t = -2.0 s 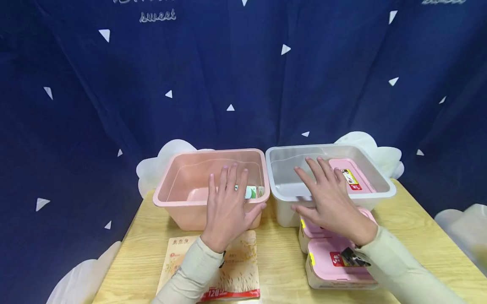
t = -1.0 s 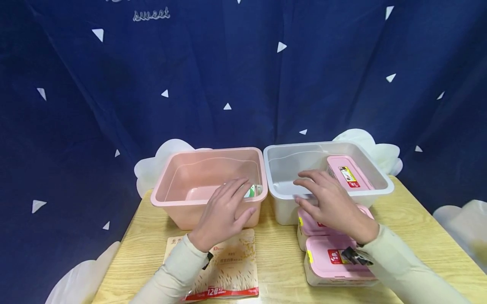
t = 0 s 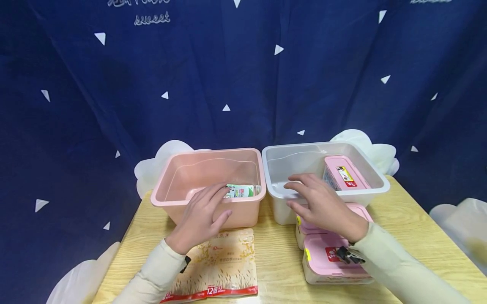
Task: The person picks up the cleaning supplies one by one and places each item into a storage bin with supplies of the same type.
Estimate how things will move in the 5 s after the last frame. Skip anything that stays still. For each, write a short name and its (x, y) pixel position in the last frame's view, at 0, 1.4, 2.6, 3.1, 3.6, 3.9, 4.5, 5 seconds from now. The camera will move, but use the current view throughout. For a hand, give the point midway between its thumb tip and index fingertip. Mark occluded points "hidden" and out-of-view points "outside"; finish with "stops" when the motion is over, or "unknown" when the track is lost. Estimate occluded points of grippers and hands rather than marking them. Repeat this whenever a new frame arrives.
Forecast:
left hand: (232, 199) (177, 193) (165, 190) stops
right hand: (288, 194) (254, 202) (213, 202) (213, 204) (210, 209) (206, 222) (205, 236) (210, 237)

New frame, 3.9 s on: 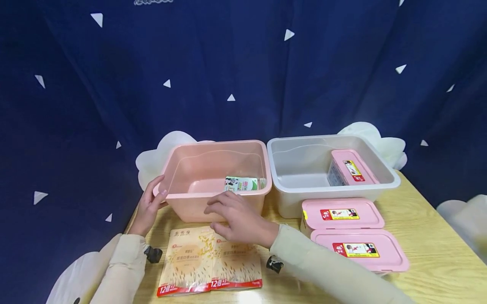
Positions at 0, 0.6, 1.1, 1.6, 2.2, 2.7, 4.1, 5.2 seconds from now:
beige wheat-print pouch with red stripe: (189, 260) (189, 260) (189, 260) (189, 260) (190, 261) (187, 264) (192, 263) (212, 266)
right hand: (211, 218) (209, 231) (213, 231) (211, 235) (212, 234) (212, 234) (206, 230) (220, 232)

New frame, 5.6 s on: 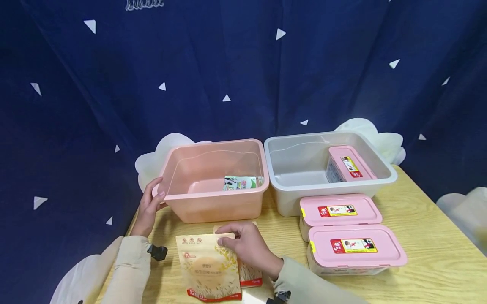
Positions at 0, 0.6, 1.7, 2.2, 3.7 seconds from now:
beige wheat-print pouch with red stripe: (210, 267) (233, 250) (272, 201) (280, 178) (232, 153)
right hand: (218, 239) (241, 232) (281, 175) (284, 152) (234, 125)

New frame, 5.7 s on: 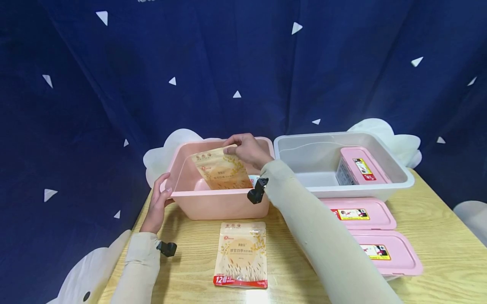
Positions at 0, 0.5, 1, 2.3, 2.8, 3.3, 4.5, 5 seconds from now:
beige wheat-print pouch with red stripe: (224, 171) (246, 182) stops
right hand: (226, 150) (233, 151) (240, 150) (245, 183) (251, 196) (253, 217) (257, 229) (260, 226)

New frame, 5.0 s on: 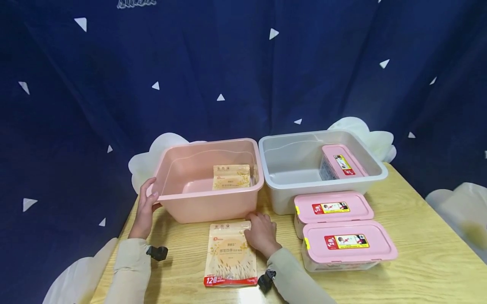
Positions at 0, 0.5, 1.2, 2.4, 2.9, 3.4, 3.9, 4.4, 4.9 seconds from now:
beige wheat-print pouch with red stripe: (231, 253) (230, 252) (230, 257) (228, 266) (228, 265) (236, 266) (246, 235) (259, 235) (269, 233)
right hand: (249, 225) (244, 225) (236, 223) (230, 231) (230, 233) (236, 240) (254, 215) (261, 215) (274, 214)

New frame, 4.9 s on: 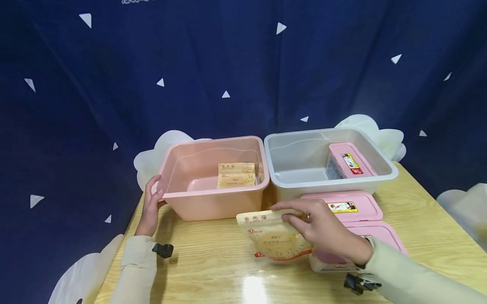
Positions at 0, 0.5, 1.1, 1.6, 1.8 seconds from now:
beige wheat-print pouch with red stripe: (275, 235) (269, 222) (262, 191) (247, 159) (241, 149)
right hand: (280, 214) (273, 201) (264, 165) (250, 129) (247, 118)

